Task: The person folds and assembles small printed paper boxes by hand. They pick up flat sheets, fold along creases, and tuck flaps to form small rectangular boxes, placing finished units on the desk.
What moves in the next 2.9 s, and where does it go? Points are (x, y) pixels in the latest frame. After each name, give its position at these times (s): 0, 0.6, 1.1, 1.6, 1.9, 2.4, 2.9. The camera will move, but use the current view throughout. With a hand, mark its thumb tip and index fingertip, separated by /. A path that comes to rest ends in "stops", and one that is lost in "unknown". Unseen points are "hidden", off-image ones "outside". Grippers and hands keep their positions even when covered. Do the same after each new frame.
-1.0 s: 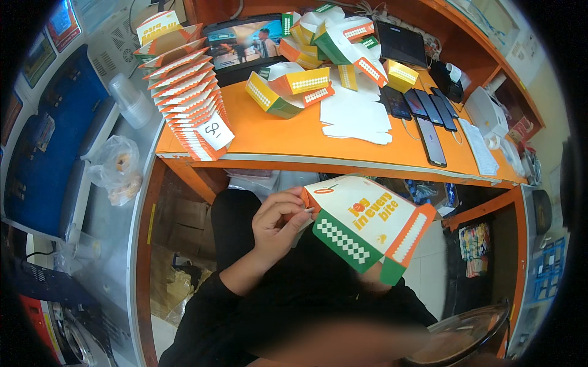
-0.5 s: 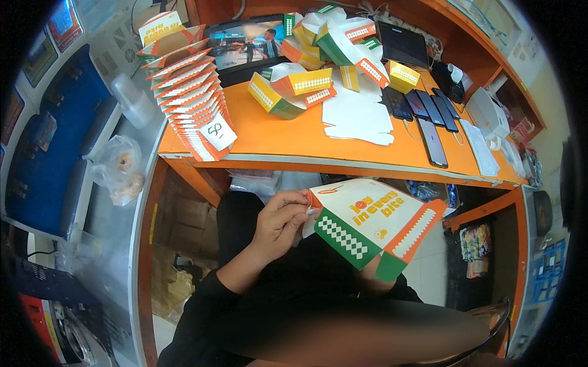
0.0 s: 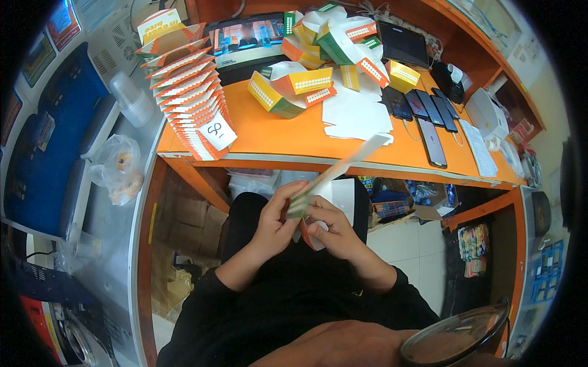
printed paper box with green and orange flaps: (329, 183) (299, 188) (259, 202) (259, 215) (255, 215) (255, 212) (266, 207)
left hand: (300, 209)/(300, 186) (294, 219)/(300, 219) (261, 206)/(272, 192) (288, 215)/(280, 196) (278, 214)/(276, 197) (272, 214)/(274, 199) (284, 231)/(284, 223)
right hand: (303, 231)/(298, 211) (340, 187)/(336, 166) (294, 225)/(295, 215) (297, 218)/(299, 205) (289, 219)/(291, 209) (294, 214)/(290, 207) (452, 253)/(435, 269)

